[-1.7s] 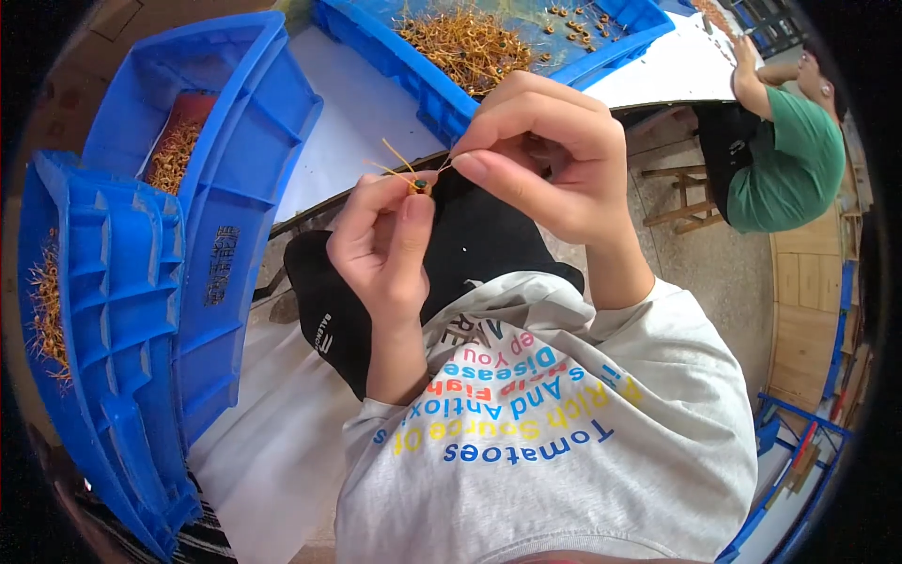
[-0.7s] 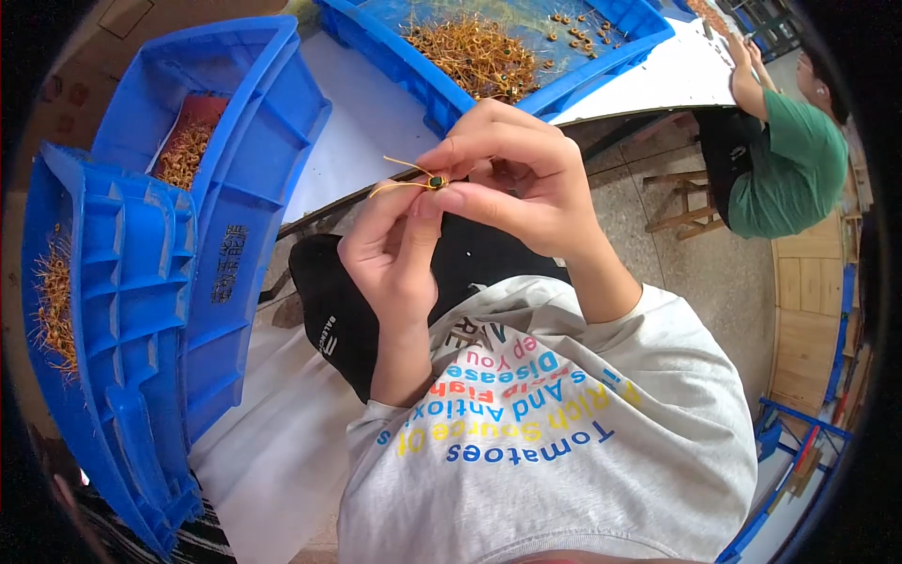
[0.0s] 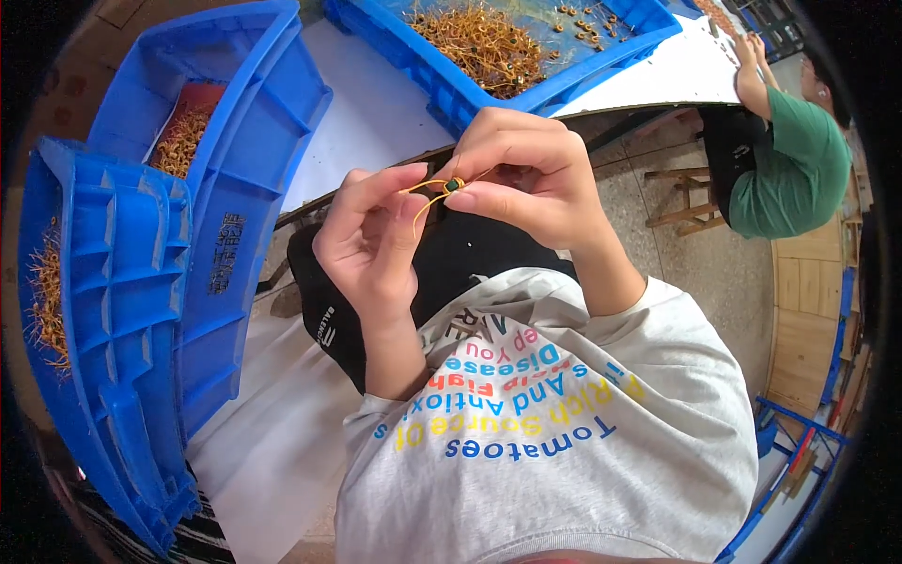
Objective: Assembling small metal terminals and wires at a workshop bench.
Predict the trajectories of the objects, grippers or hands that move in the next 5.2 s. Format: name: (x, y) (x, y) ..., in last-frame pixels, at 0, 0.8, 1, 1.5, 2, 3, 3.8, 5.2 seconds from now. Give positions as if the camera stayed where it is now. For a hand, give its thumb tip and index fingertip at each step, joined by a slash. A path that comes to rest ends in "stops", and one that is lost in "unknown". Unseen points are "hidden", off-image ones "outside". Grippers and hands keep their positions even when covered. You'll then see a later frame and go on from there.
small ring coil with yellow and copper wire leads: (452, 186) (463, 206) (461, 204) (525, 49) hidden hidden hidden hidden
left hand: (420, 198)/(416, 182) (435, 215)/(436, 207) (434, 215)/(435, 202) (440, 184)/(448, 167) (455, 178)/(465, 167) (472, 214)/(468, 199) (463, 216)/(457, 203) (348, 211)/(390, 191)
right hand: (453, 204)/(448, 189) (458, 227)/(458, 212) (462, 226)/(459, 211) (528, 80)/(529, 63) (509, 55)/(516, 38) (220, 86)/(209, 86) (221, 56)/(213, 54) (385, 167)/(385, 157)

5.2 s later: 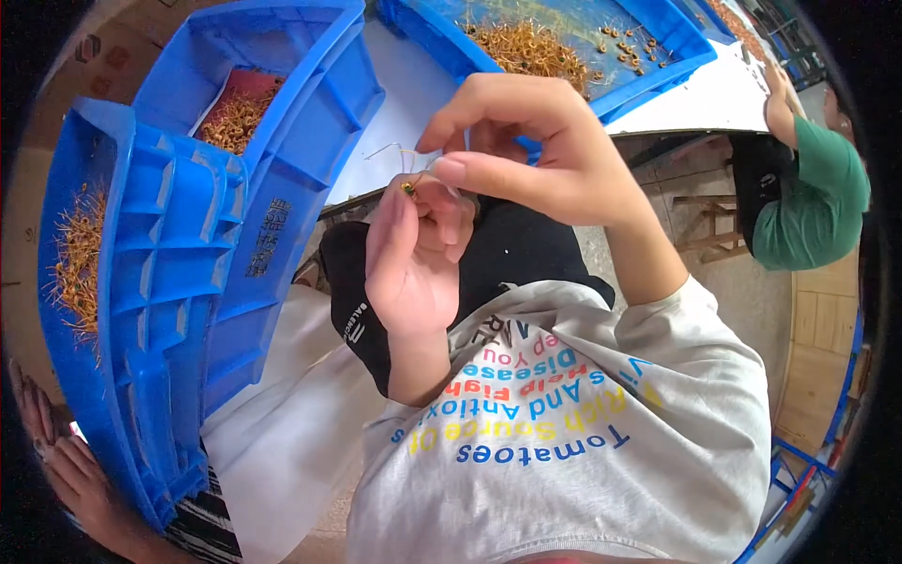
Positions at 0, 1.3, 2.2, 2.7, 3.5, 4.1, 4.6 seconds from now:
small ring coil with yellow and copper wire leads: (409, 188) (404, 178) (439, 193) (436, 202) (454, 203) (470, 199) (444, 210)
left hand: (403, 206)/(445, 191) (393, 191)/(418, 171) (415, 202)/(463, 195) (422, 208)/(471, 207) (442, 209)/(478, 202) (448, 207)/(478, 211) (423, 215)/(455, 228)
right hand: (445, 168)/(444, 158) (457, 197)/(462, 193) (465, 169)/(464, 164) (464, 169)/(467, 171) (481, 169)/(482, 168) (465, 167)/(471, 171) (475, 184)/(480, 185)

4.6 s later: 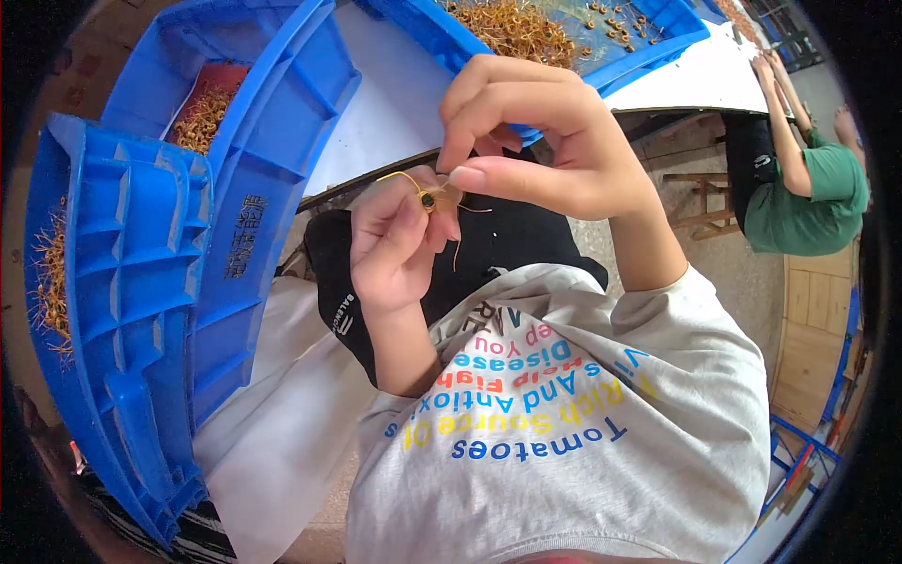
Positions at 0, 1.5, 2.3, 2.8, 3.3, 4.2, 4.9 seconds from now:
small ring coil with yellow and copper wire leads: (427, 200) (401, 190) (408, 202) (429, 200) (431, 194) (469, 153) (467, 162)
left hand: (405, 206)/(441, 219) (401, 199)/(436, 191) (420, 213)/(437, 192) (437, 209)/(450, 194) (423, 201)/(457, 192) (473, 179)/(497, 167) (475, 187)/(473, 156)
right hand: (460, 172)/(467, 172) (492, 199)/(497, 188) (490, 193)/(492, 183) (500, 207)/(505, 200) (499, 191)/(508, 185) (522, 138)/(532, 134) (527, 130)/(536, 127)

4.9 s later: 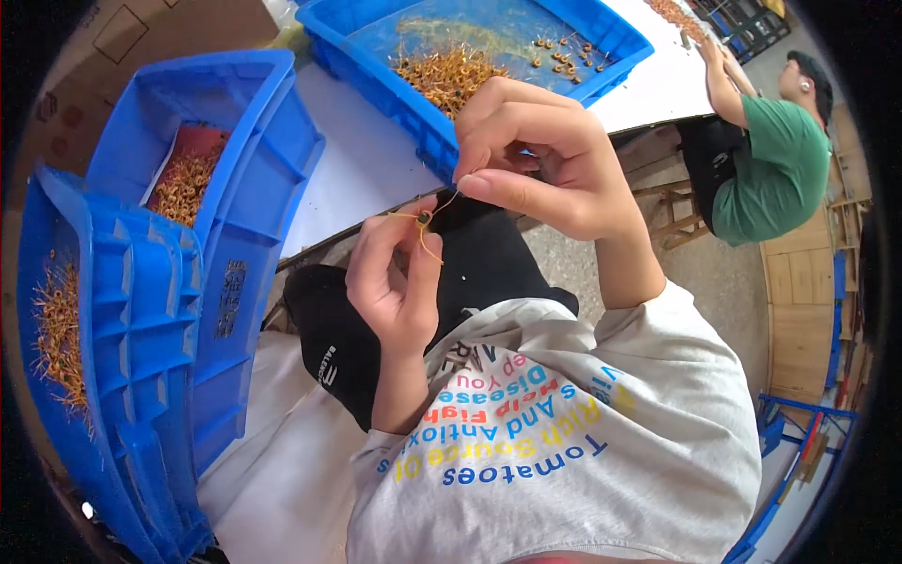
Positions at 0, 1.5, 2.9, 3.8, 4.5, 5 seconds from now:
small ring coil with yellow and copper wire leads: (424, 219) (419, 227) (430, 235) (431, 258) hidden hidden
left hand: (435, 239)/(430, 211) (427, 237)/(420, 224) (429, 247)/(431, 238) (431, 267)/(429, 255) (468, 242)/(475, 216) (487, 263)/(489, 245)
right hand: (472, 186)/(480, 183) (478, 207)/(478, 196) (487, 175)/(488, 169) (464, 229)/(469, 227) (524, 83)/(530, 80) (450, 95)/(449, 81)

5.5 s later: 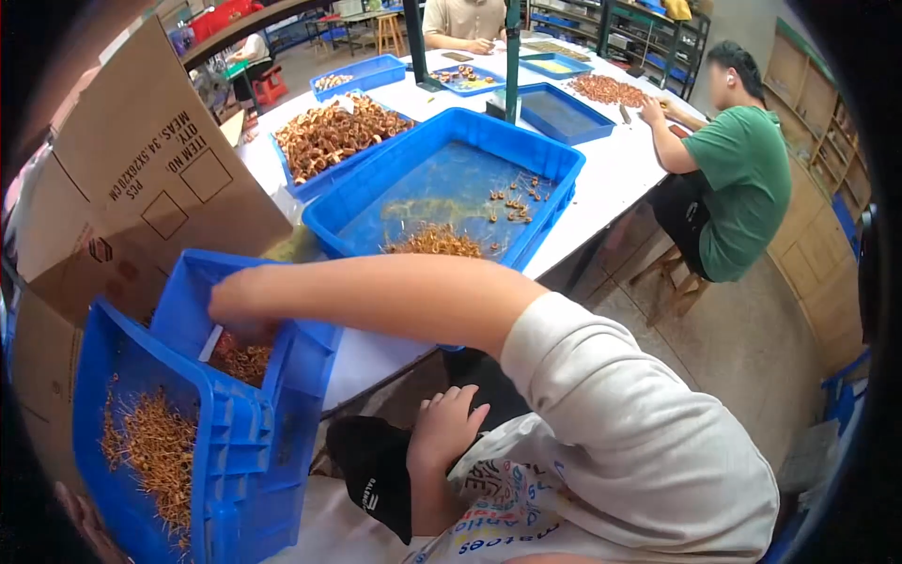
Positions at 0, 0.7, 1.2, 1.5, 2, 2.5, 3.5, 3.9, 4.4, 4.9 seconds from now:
small ring coil with yellow and copper wire leads: hidden hidden hidden hidden hidden (301, 238) (361, 275) (381, 284) (399, 294) (429, 361)
tiny copper coil with thin leads: hidden hidden hidden hidden hidden (320, 256) (378, 331) stops
left hand: (480, 410)/(470, 394) (243, 465)/(225, 430) (102, 524)/(90, 505) (298, 469)/(286, 448) (458, 405)/(453, 383) (440, 391)/(434, 376) (394, 310)/(395, 306) (384, 328)/(368, 317) (403, 329)/(364, 316) (422, 364)/(421, 349)
right hand: (255, 337)/(255, 329) (233, 333)/(230, 324) (236, 315)/(230, 305) (221, 300)/(225, 294) (242, 244)/(240, 252) (305, 212)/(311, 230) (362, 255)/(370, 257) (386, 261)/(390, 270) (409, 269)/(412, 278) (429, 332)/(426, 332)

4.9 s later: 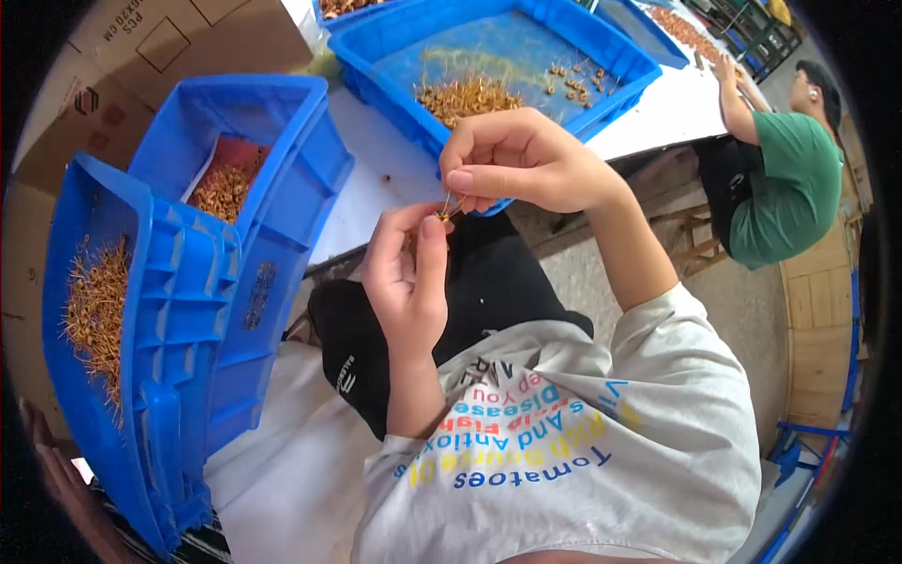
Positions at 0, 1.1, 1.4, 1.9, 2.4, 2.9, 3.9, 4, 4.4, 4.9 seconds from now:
small ring coil with yellow and copper wire leads: (445, 221) (425, 218) (434, 221) (460, 248) (450, 220) (449, 228) (454, 243) (460, 247) (469, 238) (464, 234)
left hand: (434, 224)/(437, 206) (410, 226)/(427, 219) (416, 227)/(435, 216) (447, 253)/(458, 246) (439, 230)/(448, 229) (435, 235)/(449, 214) (451, 255)/(444, 231) (456, 256)/(452, 233) (463, 248)/(463, 223) (451, 245)/(454, 230)
right hand: (456, 182)/(450, 183) (475, 189)/(472, 182) (469, 209)/(468, 204) (484, 212)/(491, 211) (481, 223)/(486, 208) (474, 220)/(475, 218) (491, 239)/(494, 239) (491, 234)/(494, 233) (484, 224)/(486, 220) (479, 212)/(484, 211)

